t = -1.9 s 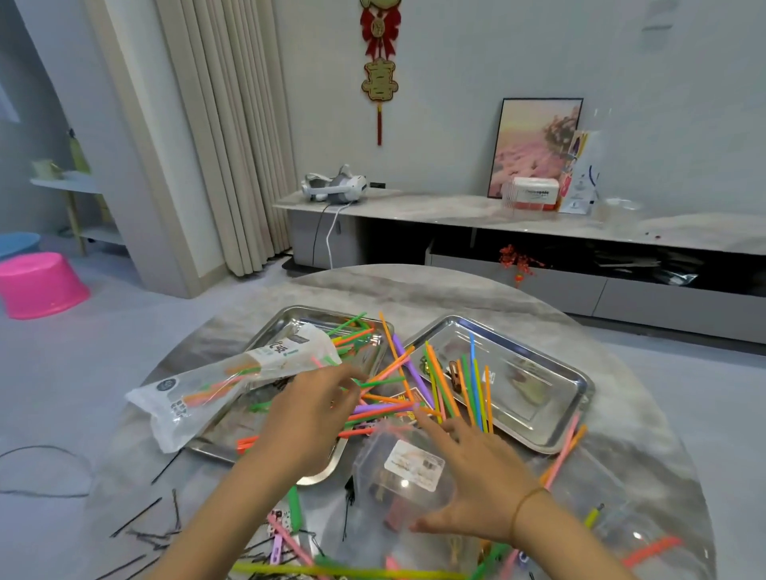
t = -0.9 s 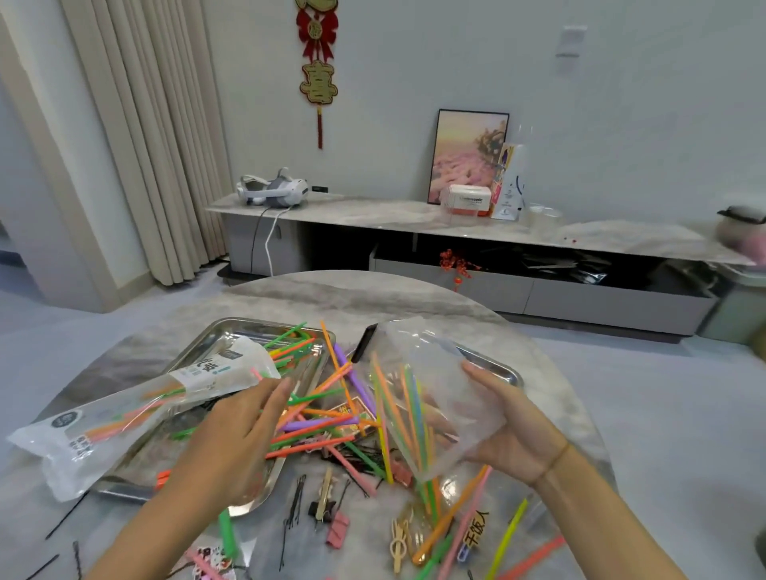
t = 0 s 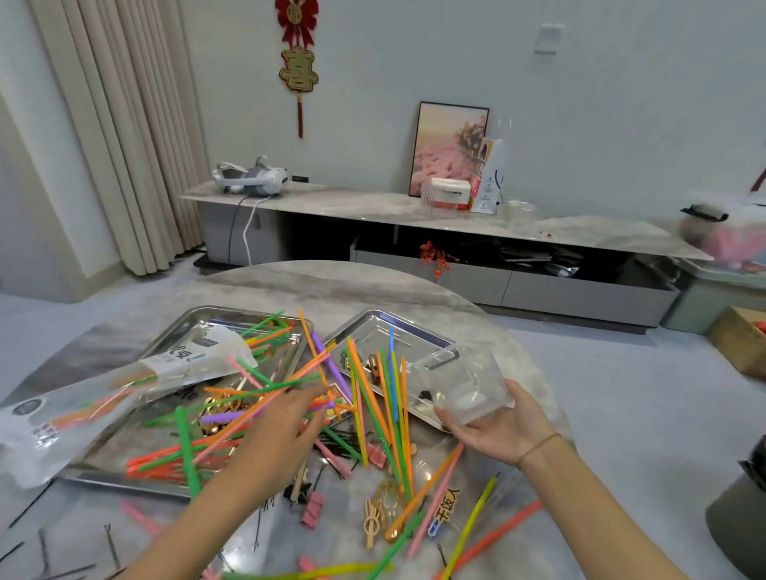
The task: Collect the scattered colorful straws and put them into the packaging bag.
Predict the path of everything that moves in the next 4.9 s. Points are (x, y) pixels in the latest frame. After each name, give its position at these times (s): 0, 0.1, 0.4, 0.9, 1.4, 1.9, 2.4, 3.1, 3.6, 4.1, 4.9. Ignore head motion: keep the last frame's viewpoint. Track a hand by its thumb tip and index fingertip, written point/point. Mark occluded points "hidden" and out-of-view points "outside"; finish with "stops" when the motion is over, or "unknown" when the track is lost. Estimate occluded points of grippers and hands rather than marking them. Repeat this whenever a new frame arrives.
clear plastic box: (462, 384) (455, 377) (392, 361) (386, 358) (446, 357) (443, 368) stops
bunch of orange, green, yellow and blue straws: (389, 416) (389, 416) (389, 416) (389, 416) (389, 416) (389, 416) (371, 387) (363, 390) (362, 398) (359, 420) (274, 470)
left hand: (330, 404)/(338, 375) (338, 405)/(348, 380) (372, 363)/(391, 387) (383, 382)/(360, 345) (381, 407)/(386, 388) (337, 396)/(349, 392) (329, 386)/(337, 374) (298, 422)/(325, 390) (300, 432)/(322, 409) (297, 441)/(330, 404) (289, 400)/(271, 404)
right hand: (480, 371)/(451, 381) (467, 365)/(437, 374) (419, 357)/(412, 339) (397, 384)/(392, 365) (459, 376)/(464, 379) (462, 367)/(471, 372) (370, 402)/(402, 391) (364, 411)/(375, 400) (353, 404)/(361, 411) (356, 412)/(364, 423) (301, 476)/(311, 474)

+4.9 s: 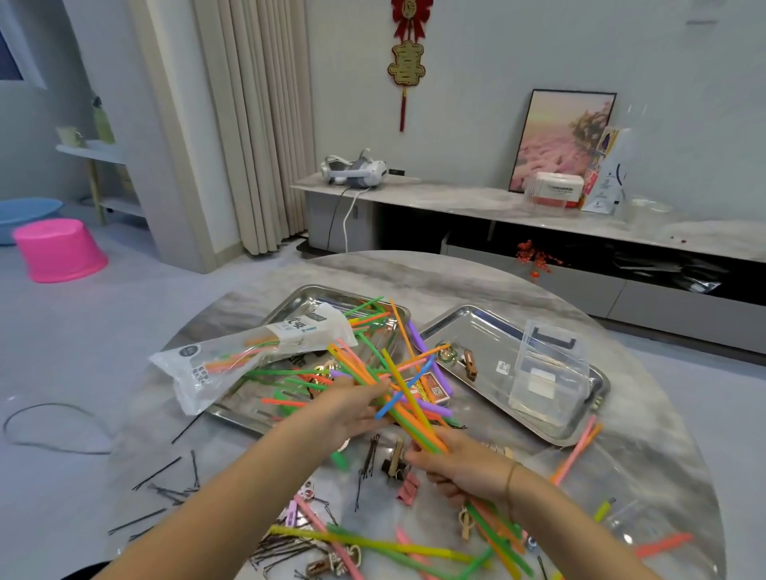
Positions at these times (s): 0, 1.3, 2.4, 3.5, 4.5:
bunch of orange, green, yellow and blue straws: (421, 437) (463, 375) (494, 396) (464, 361) (434, 328)
left hand: (394, 379)/(372, 381) (463, 371)/(460, 343) (432, 414)/(462, 424) (449, 478)/(439, 452) (306, 354)/(301, 308)
right hand: (404, 453)/(414, 453) (417, 399)/(424, 402) (448, 364)/(427, 374) (419, 364)/(414, 377) (417, 375)/(402, 370)

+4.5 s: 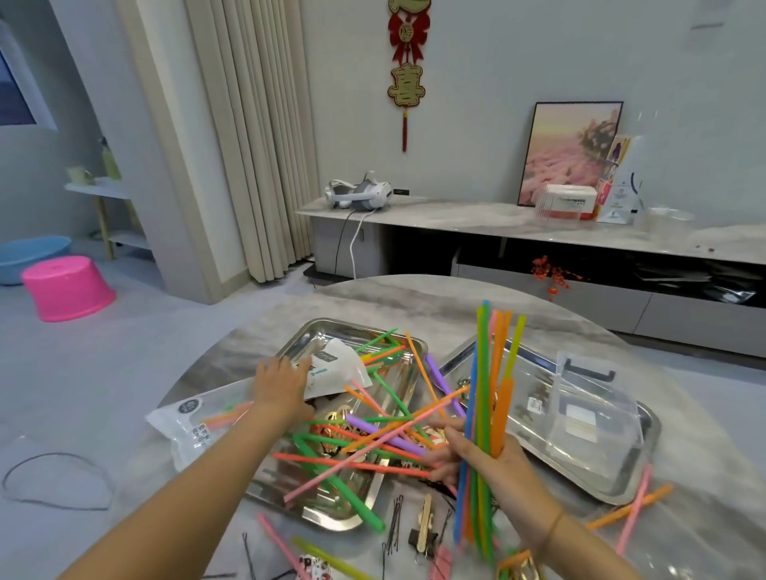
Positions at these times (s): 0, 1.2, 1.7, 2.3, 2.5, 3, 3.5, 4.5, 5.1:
white straw packaging bag: (257, 397) (344, 398) (326, 377) (352, 347) (315, 349) (316, 392) (277, 420) (347, 462) (352, 466)
bunch of orange, green, yellow and blue straws: (485, 431) (586, 401) (569, 415) (536, 425) (530, 413) (528, 439) (549, 432) (529, 450) (543, 468)
left hand: (317, 400)/(310, 348) (391, 407)/(388, 337) (363, 393)/(352, 327) (373, 367)/(354, 294) (336, 367)/(351, 304) (339, 404)/(364, 350) (312, 412)/(344, 353) (397, 503)/(428, 433) (434, 510)/(441, 429)
right hand: (444, 433)/(427, 427) (559, 351)/(557, 383) (549, 361)/(499, 346) (490, 393)/(464, 390) (481, 402)/(470, 405) (495, 424)/(493, 417) (570, 470)/(545, 438) (524, 471)/(506, 457) (507, 478)/(494, 470)

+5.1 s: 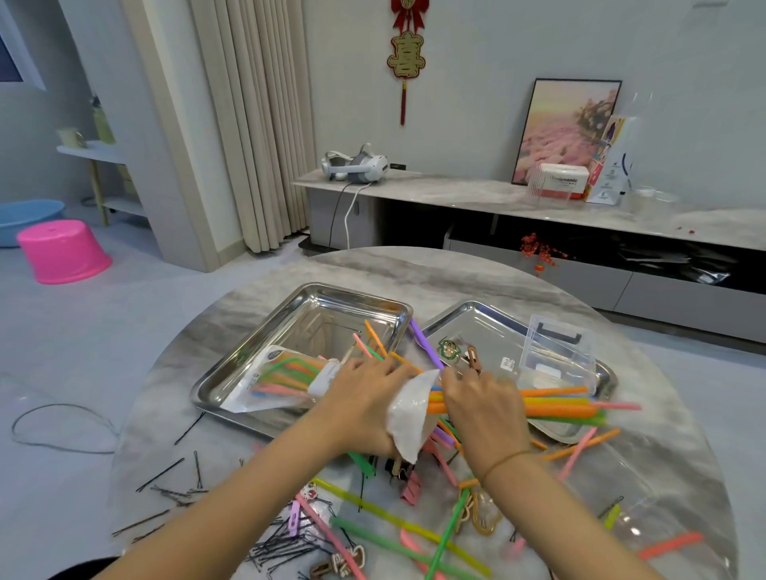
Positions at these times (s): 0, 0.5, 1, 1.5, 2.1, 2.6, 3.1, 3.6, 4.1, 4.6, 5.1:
white straw packaging bag: (335, 391) (340, 396) (337, 391) (306, 370) (336, 381) (327, 377) (329, 377) (334, 376) (327, 369) (338, 374) (350, 378)
bunch of orange, green, yellow and blue straws: (503, 404) (493, 430) (454, 418) (430, 366) (440, 394) (421, 392) (422, 394) (423, 390) (412, 376) (393, 382) (353, 381)
left hand: (407, 438)/(418, 373) (417, 437)/(424, 406) (387, 435)/(414, 409) (357, 395)/(385, 371) (410, 410)/(421, 355) (409, 408)/(411, 341) (410, 409)/(412, 344) (412, 407)/(412, 339) (412, 389)/(400, 326) (420, 404)/(414, 331) (427, 406)/(423, 340)
right hand: (472, 413)/(461, 406) (470, 420)/(442, 372) (442, 417)/(420, 375) (571, 317)/(523, 341) (475, 343)/(441, 341) (542, 339)/(483, 332) (497, 329)/(512, 351) (484, 325)/(466, 329) (505, 329)/(456, 329) (509, 338)/(462, 315) (495, 363)/(467, 348)

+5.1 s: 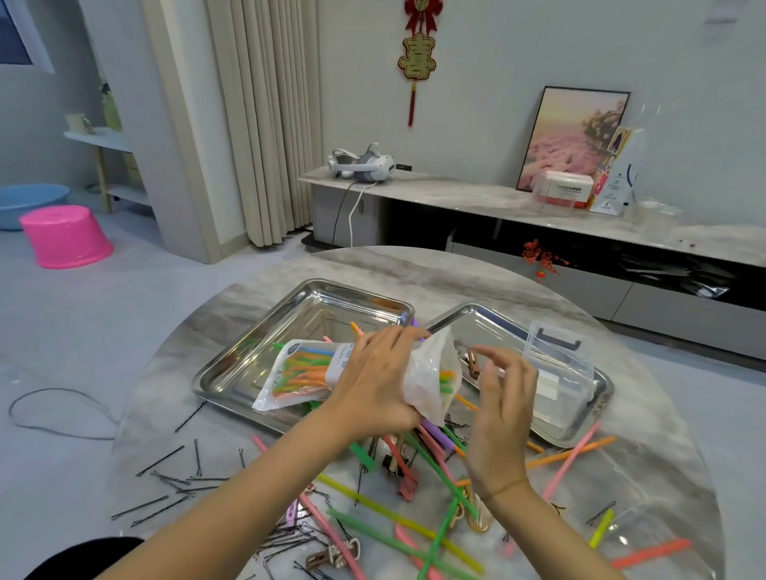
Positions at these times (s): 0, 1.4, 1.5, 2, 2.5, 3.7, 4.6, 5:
white straw packaging bag: (356, 372) (315, 322) (319, 320) (281, 358) (273, 359) (281, 359) stops
bunch of orange, green, yellow and blue straws: (359, 374) (336, 318) (343, 316) (269, 340) (262, 337) stops
bunch of pink, purple, green and orange straws: (429, 440) (385, 394) (385, 393) (380, 384) (377, 370) (365, 392) (369, 391) (381, 403)
left hand: (428, 404)/(426, 339) (339, 345)/(344, 288) (348, 340)/(353, 289) (308, 406)/(338, 380) (294, 393)/(333, 353) (369, 354)/(379, 357) (356, 347)/(361, 349) (380, 372)/(385, 368)
right hand: (497, 364)/(470, 348) (397, 428)/(415, 379) (396, 424)/(412, 385) (397, 426)/(411, 366) (433, 426)/(407, 364) (372, 400)/(382, 374) (464, 428)/(420, 432) (441, 414)/(413, 420)

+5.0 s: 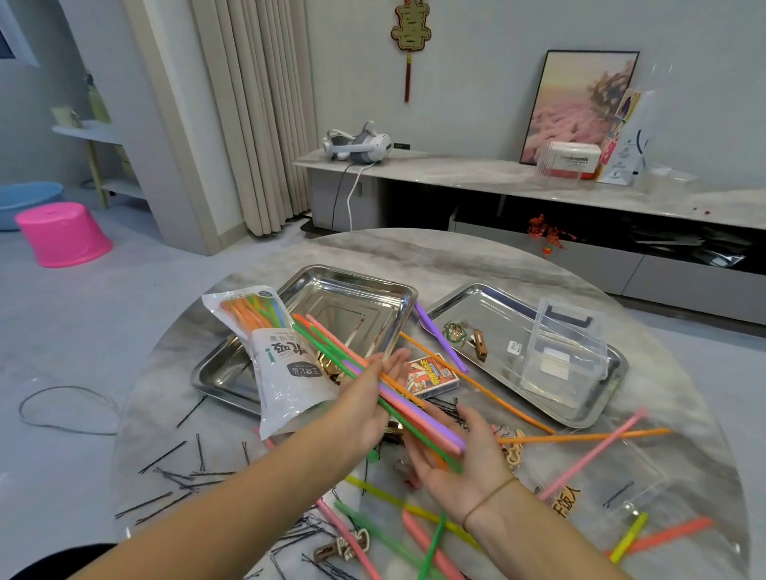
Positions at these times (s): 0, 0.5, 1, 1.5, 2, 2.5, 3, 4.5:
bunch of pink, purple, green and orange straws: (383, 392) (403, 415) (420, 419) (421, 432) (434, 454) (431, 461) (382, 375) (445, 441)
left hand: (383, 358)/(388, 355) (411, 379)/(429, 380) (447, 395)/(452, 401) (349, 332)/(327, 324) (374, 330)/(366, 337) (423, 359)/(407, 346) (290, 331)/(286, 320) (379, 338)/(385, 339)
right hand: (448, 400)/(419, 407) (394, 427)/(399, 458) (398, 436)/(400, 437) (401, 457)/(408, 454) (390, 419)/(414, 458) (400, 388)/(400, 439) (447, 366)/(405, 386) (395, 415)/(391, 420)

